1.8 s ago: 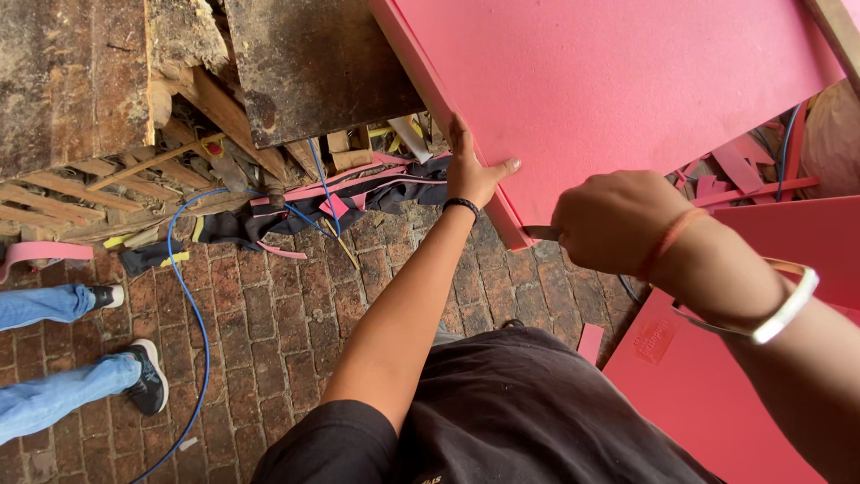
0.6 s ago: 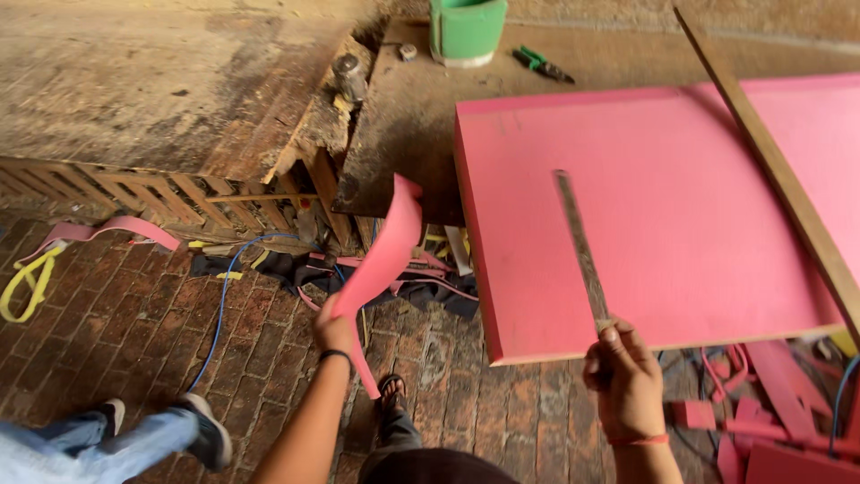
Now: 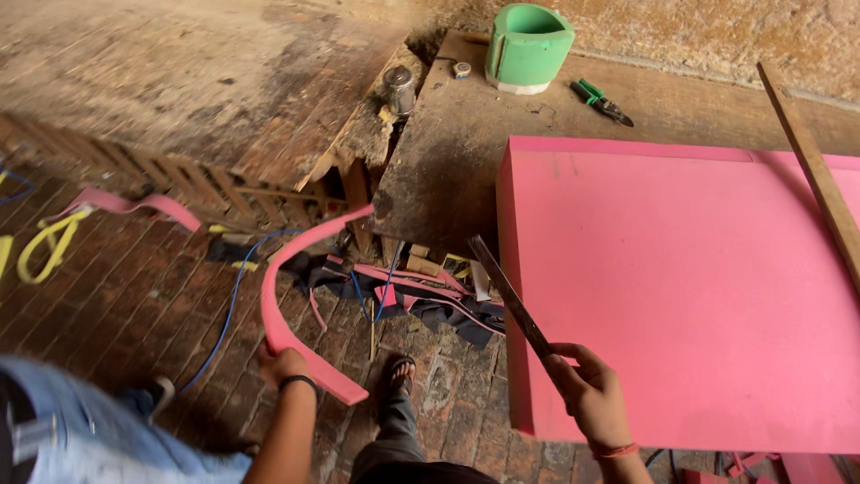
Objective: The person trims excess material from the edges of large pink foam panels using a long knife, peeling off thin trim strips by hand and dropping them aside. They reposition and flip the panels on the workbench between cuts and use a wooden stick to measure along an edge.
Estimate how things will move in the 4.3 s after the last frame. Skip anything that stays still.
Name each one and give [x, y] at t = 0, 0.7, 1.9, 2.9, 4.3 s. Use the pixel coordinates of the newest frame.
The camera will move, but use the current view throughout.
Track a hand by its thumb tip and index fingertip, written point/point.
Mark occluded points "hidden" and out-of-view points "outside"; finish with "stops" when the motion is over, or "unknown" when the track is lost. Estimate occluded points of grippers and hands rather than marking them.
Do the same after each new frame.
long steel knife blade: [517, 309] [525, 196] [524, 246] [578, 298] [670, 436]
pink foam trim strip: [273, 302] [448, 303] [473, 264] [458, 266] [409, 310]
left hand: [279, 345]/[270, 330] [458, 278]/[466, 273] [499, 228]/[501, 230] [492, 296]/[504, 292] [413, 369]/[403, 372]
right hand: [552, 357]/[546, 349] [537, 218]/[539, 208] [521, 294]/[536, 269] [555, 346]/[577, 336] [606, 465]/[601, 463]

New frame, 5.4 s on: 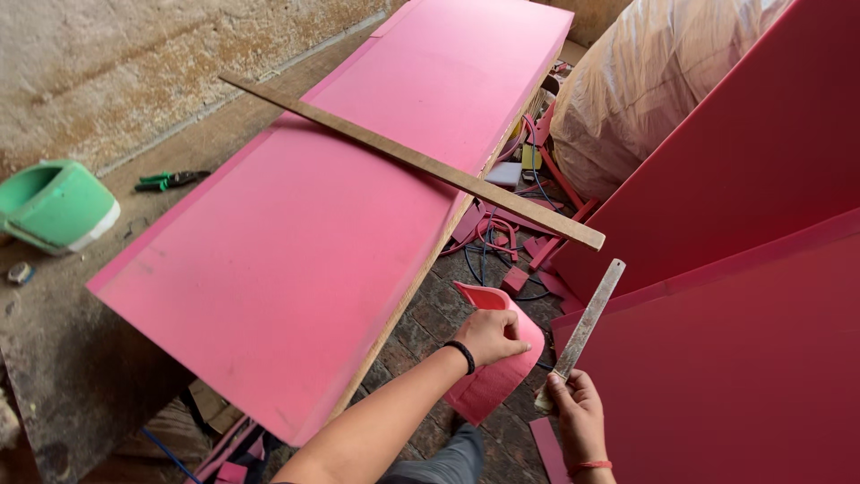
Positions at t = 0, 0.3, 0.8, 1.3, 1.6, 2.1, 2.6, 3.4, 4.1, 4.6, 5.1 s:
long steel knife blade: [583, 331] [615, 303] [620, 219] [469, 136] [430, 161] [584, 152] outside [734, 273] [562, 170] [419, 135] [420, 134]
large pink foam panel: [363, 188] [363, 188] [363, 188] [363, 188] [363, 188] [363, 188] [363, 188] [363, 188] [363, 188] [366, 161] [373, 172]
pink foam trim strip: [504, 356] [528, 331] [532, 254] [440, 269] [386, 339] [398, 334] stops
long wooden stick: [410, 159] [410, 159] [410, 159] [418, 154] [415, 180] [522, 143] [776, 198] [783, 276] [830, 264] stops
left hand: [524, 344]/[511, 339] [556, 300]/[534, 304] [520, 283]/[533, 278] [443, 306]/[442, 301] [433, 355]/[421, 341] [470, 238]/[466, 234] [575, 249]/[579, 248] [517, 265]/[514, 265] [452, 218]/[431, 205] [400, 240]/[362, 232] [286, 312]/[236, 326]
right hand: [555, 375]/[551, 374] [589, 345]/[586, 346] [594, 262]/[594, 265] [484, 185]/[488, 185] [449, 197]/[453, 199] [601, 201]/[605, 201] outside [767, 279]/[771, 284] [582, 201]/[581, 195] [440, 155]/[448, 137] [439, 159]/[443, 138]

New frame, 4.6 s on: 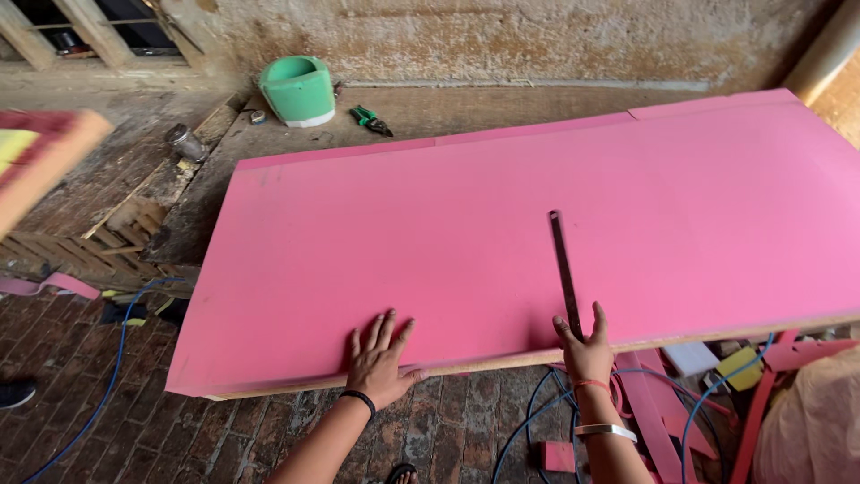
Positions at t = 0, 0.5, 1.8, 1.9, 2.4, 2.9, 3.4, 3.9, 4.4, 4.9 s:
long steel knife blade: [566, 280] [569, 279] [421, 424] [418, 448] outside outside outside outside outside outside
large pink foam panel: [517, 242] [505, 249] [367, 312] [358, 321] [395, 360] outside outside [516, 454] [531, 414] [583, 411]
left hand: [421, 363]/[406, 320] [300, 318]/[268, 293] [253, 296]/[238, 264] [250, 280]/[232, 246] [247, 370]/[230, 369] outside outside outside outside outside
right hand: [562, 322]/[598, 309] [557, 324]/[593, 305] outside/[416, 477] outside outside outside outside outside outside outside

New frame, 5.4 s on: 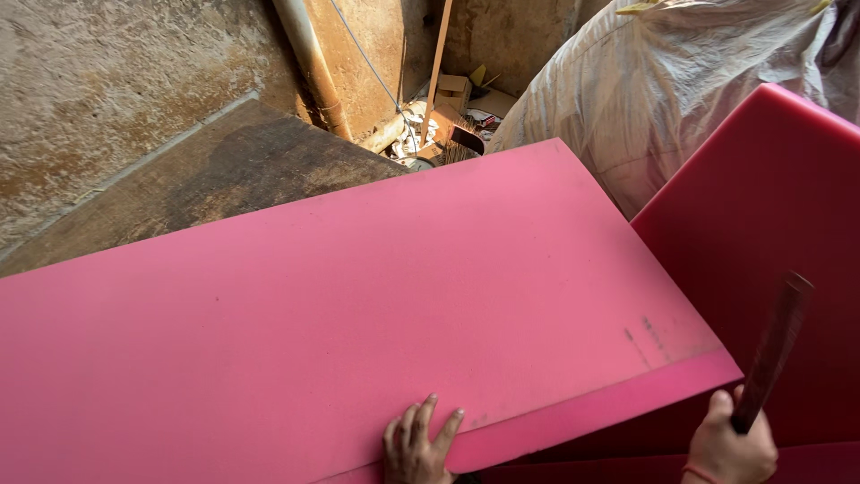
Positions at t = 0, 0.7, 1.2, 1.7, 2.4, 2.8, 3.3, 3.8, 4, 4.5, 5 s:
long steel knife blade: [769, 356] [563, 340] [449, 328] [332, 316] outside outside outside outside outside outside outside
large pink foam panel: [336, 336] [326, 326] [258, 280] [215, 292] [98, 379] stops
left hand: [452, 447]/[457, 408] outside/[245, 465] [244, 411]/[199, 371] outside/[144, 456] outside outside outside outside outside outside outside
right hand: [706, 389]/[718, 388] [489, 347]/[501, 345] [423, 228]/[426, 231] [344, 374]/[340, 359] outside outside outside outside outside outside outside

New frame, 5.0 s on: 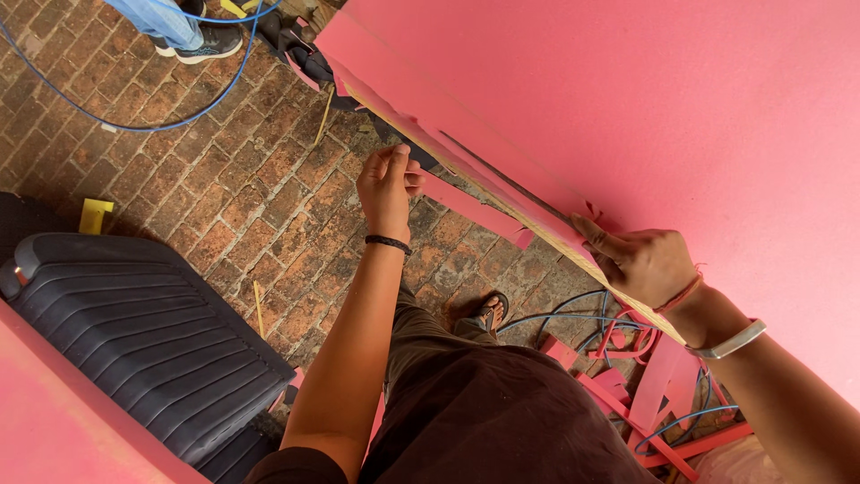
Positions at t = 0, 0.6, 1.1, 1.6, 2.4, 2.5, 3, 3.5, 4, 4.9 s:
long steel knife blade: [517, 186] [567, 232] [625, 264] [375, 36] [342, 44] [349, 43] [335, 38] [336, 47] [361, 61] [518, 89]
large pink foam panel: [645, 121] [645, 121] [645, 121] [645, 121] [645, 121] [645, 121] [645, 121] [645, 121] [645, 121] [631, 72]
left hand: [402, 147]/[405, 154] [434, 167]/[436, 173] [403, 150]/[410, 157] [338, 45]/[333, 47] [351, 69]/[354, 79] [349, 74]/[352, 83] [350, 82]/[353, 89] [392, 50]/[378, 46] [380, 44]/[373, 49] [372, 50]/[375, 61]
right hand: [597, 248]/[573, 216] [647, 308]/[631, 270] [689, 334]/[695, 296] [437, 94]/[433, 62] [384, 57]/[371, 39] [383, 42]/[377, 35] [366, 15]/[384, 39] [363, 34]/[375, 50] [393, 53]/[396, 66] [561, 175]/[562, 151]

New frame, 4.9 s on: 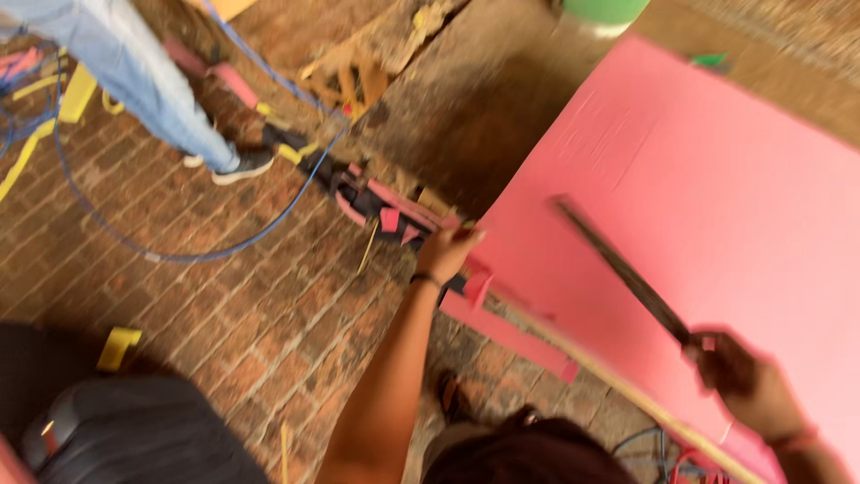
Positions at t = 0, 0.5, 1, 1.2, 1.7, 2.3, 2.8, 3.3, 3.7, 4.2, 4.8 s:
long steel knife blade: [629, 276] [703, 263] [673, 249] [661, 243] [632, 229] outside outside outside outside [778, 247] [413, 156]
large pink foam panel: [699, 249] [769, 235] [683, 197] [643, 178] [622, 212] [765, 313] [842, 382] [859, 410] [789, 333] [751, 238] [572, 148]
left hand: [481, 233]/[474, 236] [463, 234]/[466, 250] [476, 242]/[498, 265] [436, 216]/[468, 234] [415, 200]/[432, 223] [585, 255]/[584, 211] [821, 308]/[835, 255] [850, 213]/[815, 189] [748, 152]/[735, 128] [592, 277]/[590, 223] [357, 222]/[346, 217]
right hand: [690, 358]/[684, 335] [692, 326]/[696, 325] unknown

